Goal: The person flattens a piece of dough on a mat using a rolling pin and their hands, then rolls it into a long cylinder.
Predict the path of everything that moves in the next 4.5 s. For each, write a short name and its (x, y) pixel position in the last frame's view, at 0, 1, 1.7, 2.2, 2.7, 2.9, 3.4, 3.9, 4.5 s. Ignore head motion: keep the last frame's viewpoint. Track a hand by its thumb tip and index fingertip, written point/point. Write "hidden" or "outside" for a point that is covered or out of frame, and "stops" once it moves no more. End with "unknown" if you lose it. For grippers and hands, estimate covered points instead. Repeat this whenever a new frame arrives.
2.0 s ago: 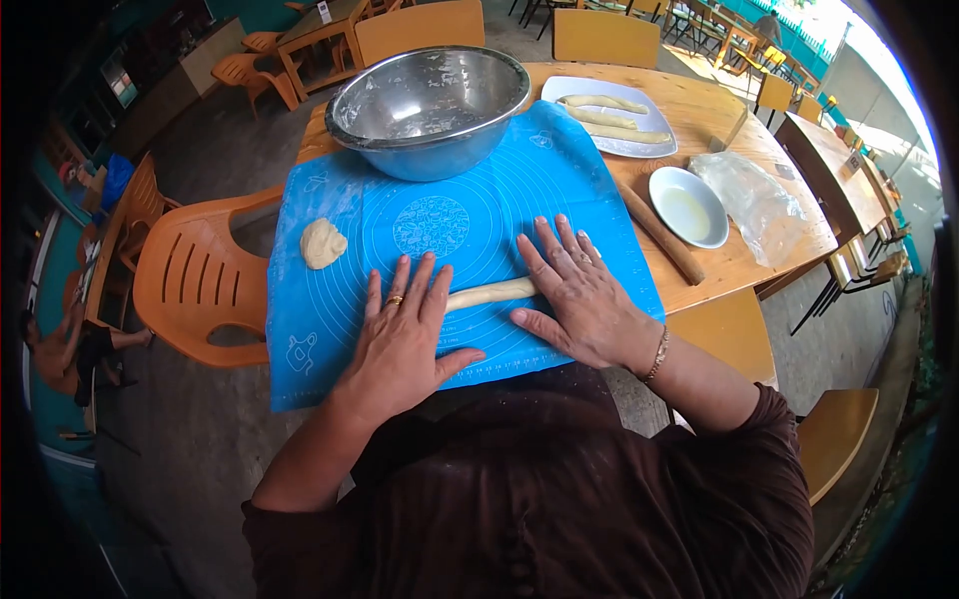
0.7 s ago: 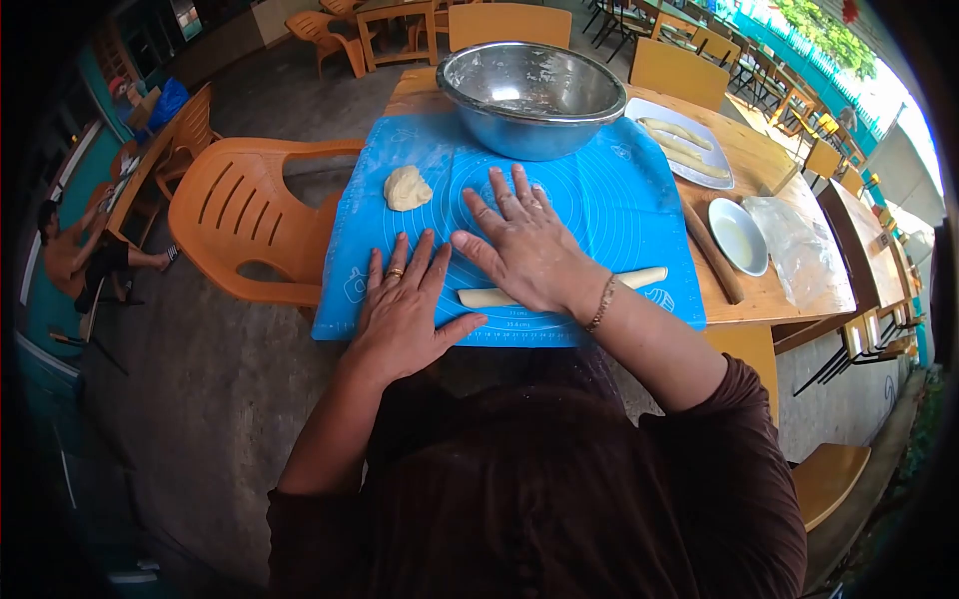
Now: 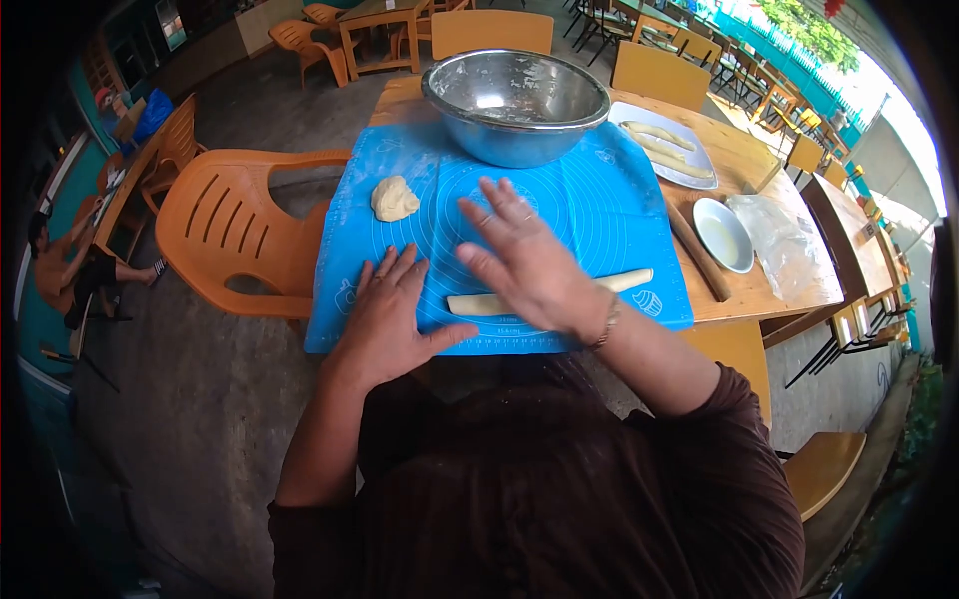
long rope of dough: (551, 298) (543, 222) (541, 229) (552, 259) (540, 293) (538, 279) (549, 266) (546, 205) (558, 252)
left hand: (468, 326)/(423, 255) (517, 231)/(513, 196) (582, 264)/(537, 202) (593, 279)/(550, 210) (599, 365)/(565, 264) (583, 309)/(554, 248) (509, 273)/(520, 255) (569, 193)/(555, 170) (609, 336)/(579, 262)
right hand: (470, 259)/(476, 205) (583, 212)/(569, 187) (555, 255)/(562, 205) (583, 259)/(577, 210) (574, 342)/(577, 270) (575, 304)/(573, 250) (606, 268)/(586, 253) (576, 206)/(565, 175) (598, 321)/(595, 275)

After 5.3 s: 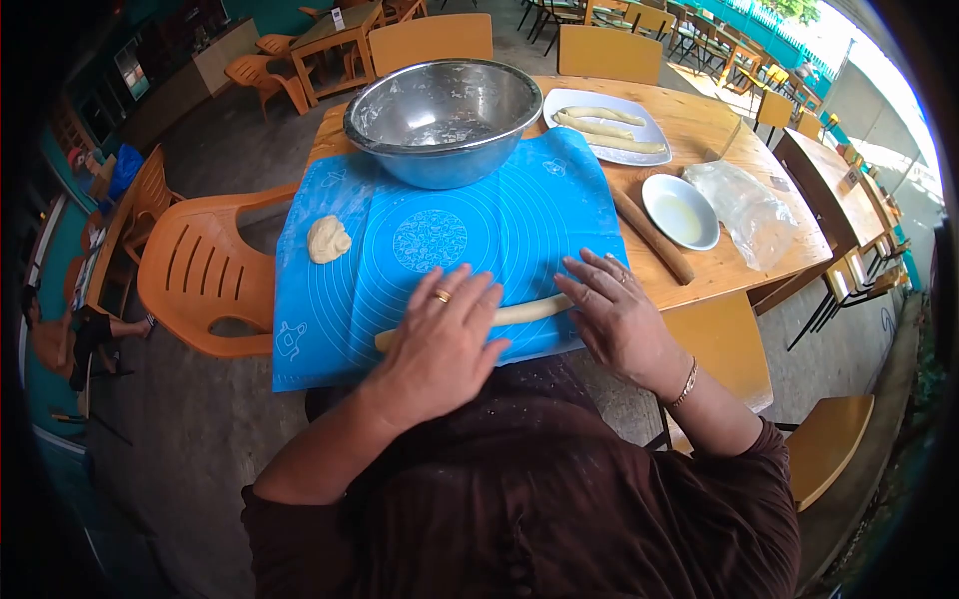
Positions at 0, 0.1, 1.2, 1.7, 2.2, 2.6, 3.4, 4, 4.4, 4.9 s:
long rope of dough: (505, 316) (504, 314) (486, 231) (499, 286) (484, 286) (486, 229) (503, 267) (493, 286) (490, 234) (498, 228)
left hand: (500, 349)/(492, 293) (460, 336)/(457, 299) (550, 246)/(509, 195) (525, 347)/(519, 293) (427, 297)/(421, 280) (436, 245)/(433, 228) (541, 346)/(504, 258) (431, 306)/(430, 285) (435, 248)/(436, 232) (503, 222)/(464, 194)
right hand: (574, 324)/(558, 279) (575, 315)/(559, 278) (511, 259)/(512, 202) (560, 331)/(550, 279) (568, 274)/(560, 262) (552, 219)/(540, 209) (524, 329)/(529, 260) (573, 290)/(560, 265) (564, 222)/(554, 208) (475, 244)/(475, 198)

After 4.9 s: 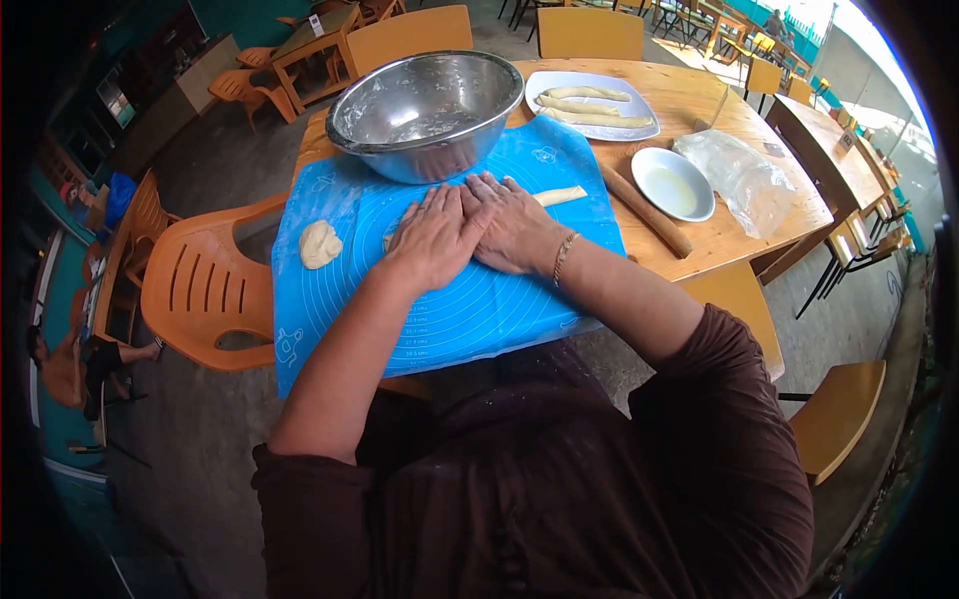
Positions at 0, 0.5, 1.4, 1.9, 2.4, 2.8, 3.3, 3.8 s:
long rope of dough: (487, 216) (496, 266) (498, 304) (461, 207) (482, 241) (491, 266) (499, 308) (465, 229)
left hand: (489, 209)/(450, 185) (509, 351)/(468, 268) (432, 331)/(435, 308) (426, 211)/(417, 207) (516, 326)/(479, 262) (493, 253)/(459, 213) (451, 354)/(444, 307) (408, 258)/(405, 242)
right hand: (465, 234)/(462, 188) (522, 331)/(511, 276) (579, 294)/(558, 277) (506, 192)/(498, 180) (514, 303)/(507, 253) (504, 262)/(508, 209) (580, 309)/(560, 266) (558, 210)/(546, 200)

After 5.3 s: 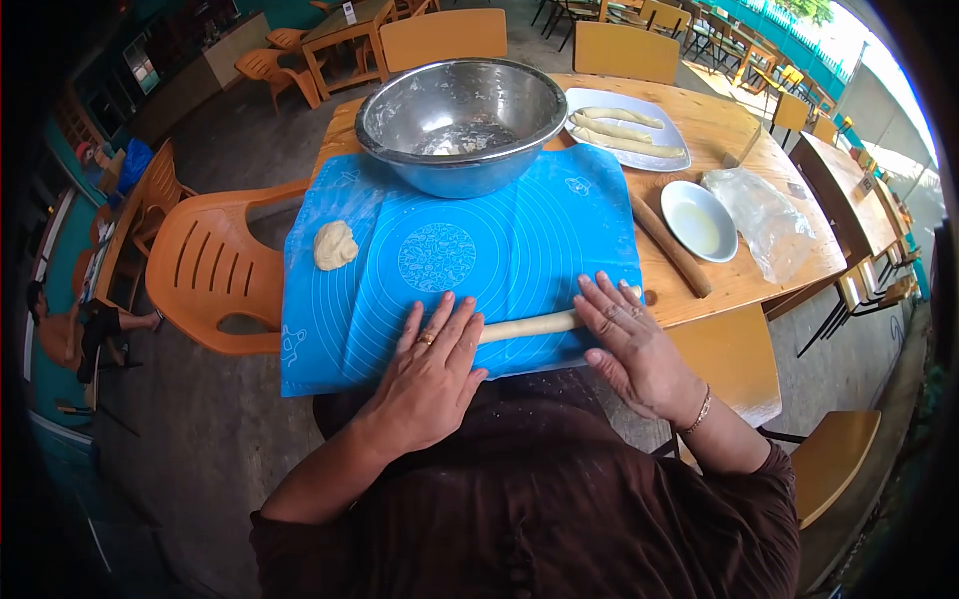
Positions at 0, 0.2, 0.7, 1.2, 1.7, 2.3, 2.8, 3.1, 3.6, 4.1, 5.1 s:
long rope of dough: (524, 326) (523, 324) (501, 245) (504, 234) (516, 295) (511, 320) (500, 234) (501, 234) (513, 280) (506, 279) (524, 285)
left hand: (483, 371)/(472, 309) (477, 345)/(467, 291) (433, 265)/(435, 251) (486, 250)/(450, 212) (486, 349)/(450, 278) (446, 346)/(439, 319) (430, 253)/(426, 233) (492, 251)/(459, 209) (482, 324)/(463, 266) (445, 279)/(439, 263) (517, 361)/(482, 285)
right hand: (584, 355)/(580, 293) (591, 324)/(584, 278) (589, 243)/(576, 227) (517, 249)/(539, 201) (566, 345)/(567, 284) (585, 325)/(580, 294) (570, 237)/(565, 220) (518, 243)/(535, 205) (569, 313)/(569, 263) (587, 262)/(581, 245) (564, 339)/(578, 275)

